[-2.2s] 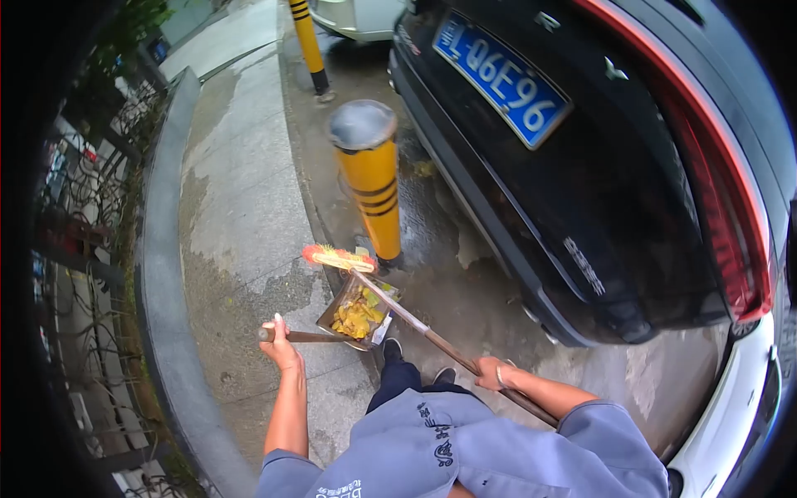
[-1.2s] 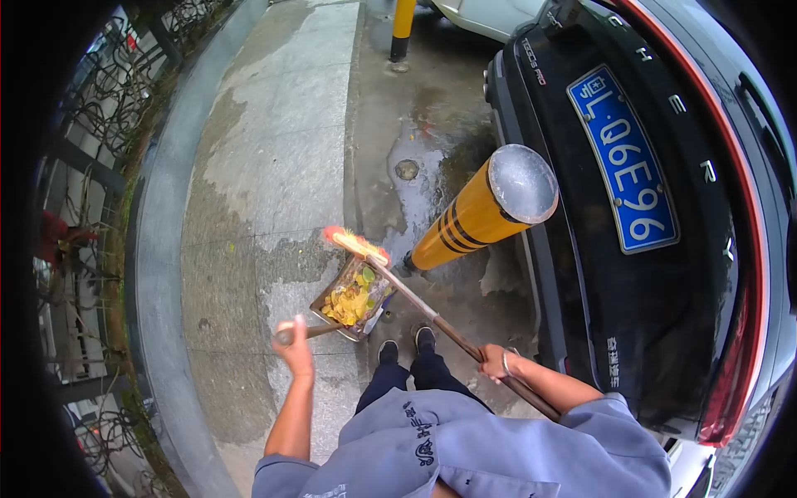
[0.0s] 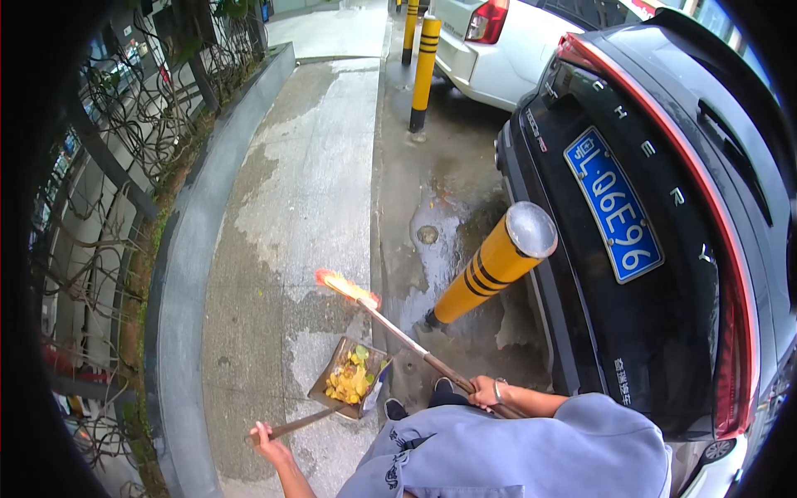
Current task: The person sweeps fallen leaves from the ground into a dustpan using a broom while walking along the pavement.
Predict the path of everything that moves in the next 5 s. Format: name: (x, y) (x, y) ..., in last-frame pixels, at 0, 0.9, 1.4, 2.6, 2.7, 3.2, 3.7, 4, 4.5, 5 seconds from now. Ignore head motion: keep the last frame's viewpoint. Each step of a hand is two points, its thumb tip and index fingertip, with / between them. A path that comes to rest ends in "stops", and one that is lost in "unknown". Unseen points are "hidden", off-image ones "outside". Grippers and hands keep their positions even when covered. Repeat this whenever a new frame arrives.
broom with orange bristles: (412, 344) (392, 199) (422, 162) (433, 116) (421, 107) (380, 82) (365, 53) (369, 44) (388, 38) (375, 34)
long-handled metal dustpan: (350, 377) (297, 190) (349, 115) (388, 79) (379, 71) (334, 58) (315, 54) (326, 42) (360, 26) (361, 28)
left hand: (258, 424)/(263, 433) (218, 201)/(217, 212) (300, 101)/(294, 105) (334, 62)/(332, 64) (325, 57)/(322, 59) (299, 51)/(298, 53) (279, 45)/(280, 48) (297, 36)/(297, 37) (344, 23)/(342, 24) (349, 25)/(346, 25)
right hand: (470, 399)/(473, 398) (414, 254)/(416, 257) (417, 198)/(419, 200) (424, 130)/(427, 132) (411, 119)/(412, 120) (383, 86)/(386, 89) (368, 57)/(369, 58) (364, 49)/(366, 49) (384, 40)/(384, 42) (374, 32)/(376, 32)

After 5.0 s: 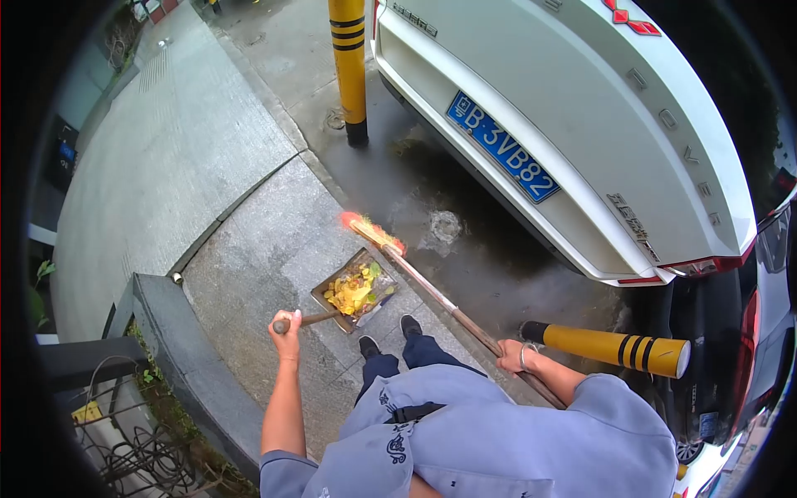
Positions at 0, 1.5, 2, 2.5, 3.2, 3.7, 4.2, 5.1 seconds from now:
broom with orange bristles: (436, 294) (274, 85) (284, 38) (292, 9) outside outside outside outside
long-handled metal dustpan: (355, 290) (179, 126) (209, 54) (232, 16) outside outside outside outside
left hand: (298, 313)/(294, 325) (111, 165)/(113, 173) unknown
right hand: (499, 361)/(503, 357) (297, 110)/(301, 109) unknown

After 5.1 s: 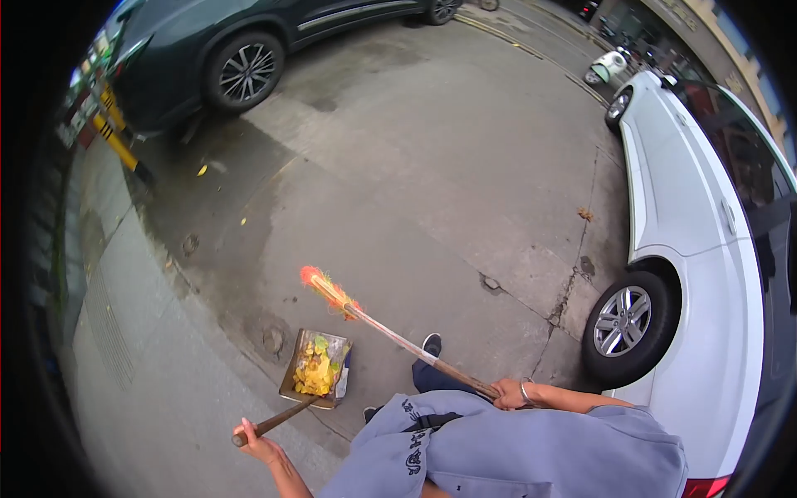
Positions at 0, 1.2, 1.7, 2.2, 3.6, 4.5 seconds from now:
broom with orange bristles: (413, 349) (609, 201) (629, 194) (621, 184) (610, 133) (583, 91)
long-handled metal dustpan: (316, 369) (573, 124) (614, 137) (614, 146) (583, 106) (569, 77)
dry brown leaf clump: (585, 214) (585, 214) (585, 214) (585, 214) (538, 151) (533, 113)
left hand: (246, 421)/(252, 433) (539, 80)/(537, 81) (592, 97)/(590, 98) (602, 128)/(601, 127) (568, 89)/(569, 90) (558, 66)/(559, 67)
right hand: (495, 406)/(494, 401) (611, 217)/(614, 220) (633, 210)/(634, 211) (627, 196)/(627, 198) (622, 144)/(624, 144) (594, 100)/(595, 100)

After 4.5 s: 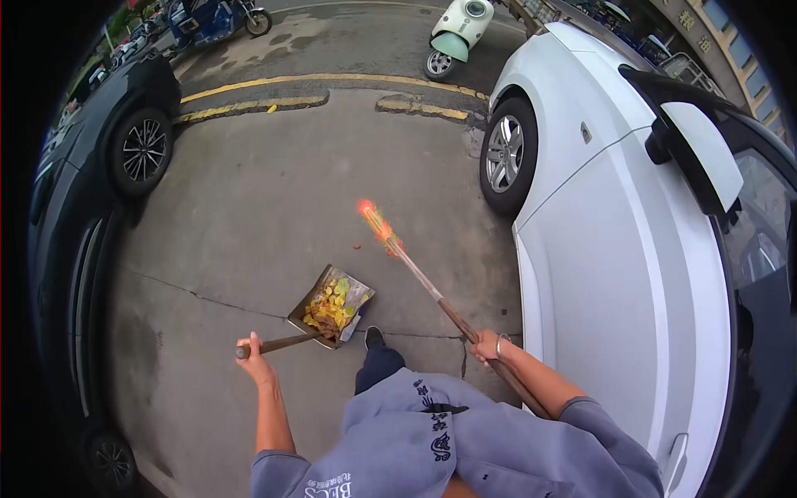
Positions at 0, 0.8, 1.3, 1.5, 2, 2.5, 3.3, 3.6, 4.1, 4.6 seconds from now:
broom with orange bristles: (430, 286) (425, 184) (422, 156) (420, 136) (441, 97) (369, 61) (288, 42) (286, 48) (309, 45) (308, 49)
long-handled metal dustpan: (331, 306) (361, 195) (384, 152) (380, 136) (349, 90) (306, 74) (270, 45) stops
dry brown leaf clump: (324, 329) (354, 207) (379, 159) (376, 144) (352, 97) (310, 78) (272, 47) (268, 49) stops
left hand: (249, 336)/(253, 348) (291, 216)/(288, 227) (318, 157)/(315, 164) (302, 138)/(300, 145) (284, 100)/(286, 102) (253, 87)/(256, 88) (247, 53)/(249, 54) (251, 55)/(253, 56) stops
right hand: (471, 349)/(475, 350) (482, 220)/(484, 221) (472, 182)/(473, 183) (472, 167)/(475, 168) (481, 117)/(485, 120) (404, 70)/(408, 69) (318, 36)/(319, 38) (315, 37)/(316, 38) (340, 30)/(341, 32) (339, 36)/(340, 36)

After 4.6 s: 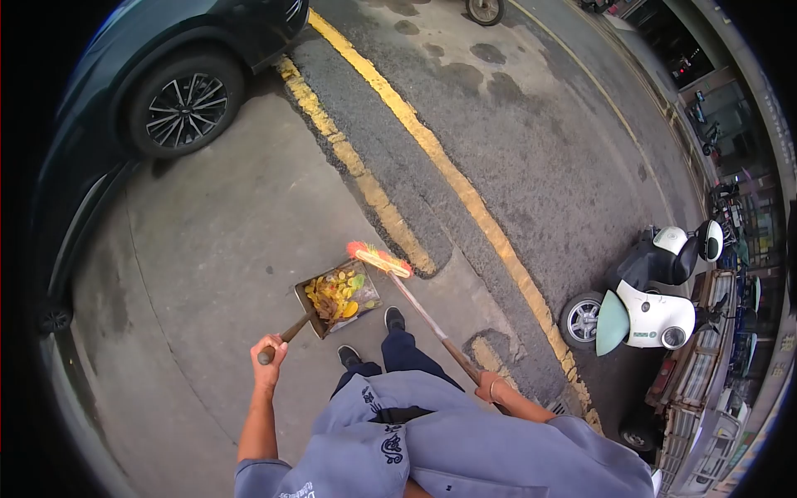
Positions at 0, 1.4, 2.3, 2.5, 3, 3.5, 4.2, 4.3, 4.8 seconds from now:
broom with orange bristles: (431, 321) (228, 311) (120, 304) (113, 318) (78, 354) (74, 378) (78, 402) (74, 395) hidden
long-handled metal dustpan: (337, 296) (157, 403) (110, 435) (120, 446) (100, 435) hidden (90, 435) (88, 431) hidden
dry brown leaf clump: (324, 306) (167, 417) (115, 437) (124, 449) (102, 437) hidden (91, 437) (89, 434) hidden
left hand: (287, 345)/(278, 352) (169, 480)/(177, 485) (136, 489)/(139, 490) (139, 491)/(141, 492) (121, 483)/(121, 483) unknown
right hand: (478, 392)/(481, 387) (307, 360)/(307, 361) (136, 285)/(139, 279) (126, 298)/(128, 291) (76, 339)/(75, 336) (70, 358)/(69, 356) (64, 379)/(64, 377) unknown

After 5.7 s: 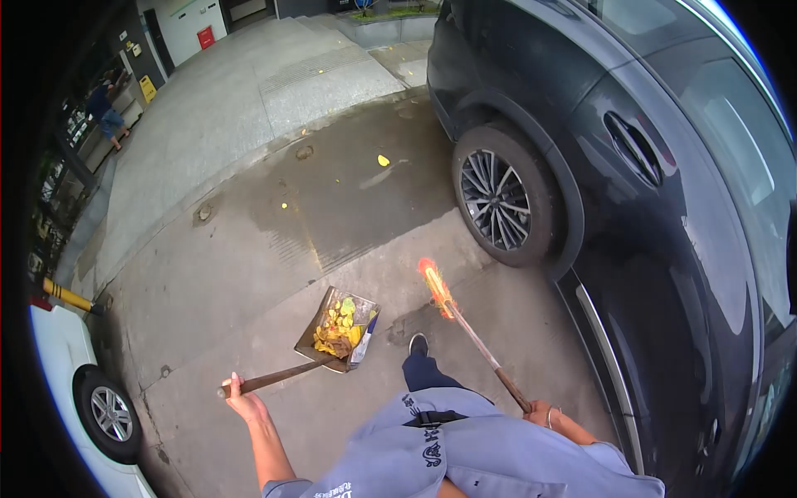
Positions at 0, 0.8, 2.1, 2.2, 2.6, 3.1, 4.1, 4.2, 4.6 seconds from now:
broom with orange bristles: (482, 347) (421, 161) (387, 136) (379, 141) (347, 167) (294, 176) (299, 144) (301, 127) (310, 87)
long-handled metal dustpan: (337, 329) (341, 129) (348, 134) (338, 141) (311, 165) (284, 196) (273, 170) (272, 154) (260, 109)
dry brown leaf clump: (336, 345) (336, 135) (346, 138) (336, 145) (307, 171) (285, 202) (274, 174) (273, 159) (259, 113)
left hand: (232, 376)/(234, 387) (281, 131)/(276, 136) (311, 152)/(308, 155) (300, 161)/(298, 165) (286, 186)/(283, 190) (253, 236)/(253, 240) (231, 197)/(232, 201) (230, 179)/(230, 182) (230, 129)/(228, 131)
right hand: (522, 417)/(526, 415) (452, 197)/(455, 196) (421, 151)/(424, 153) (412, 156)/(414, 157) (381, 180)/(382, 181) (328, 177)/(330, 179) (335, 143)/(336, 143) (336, 129)/(338, 128) (330, 95)/(332, 98)

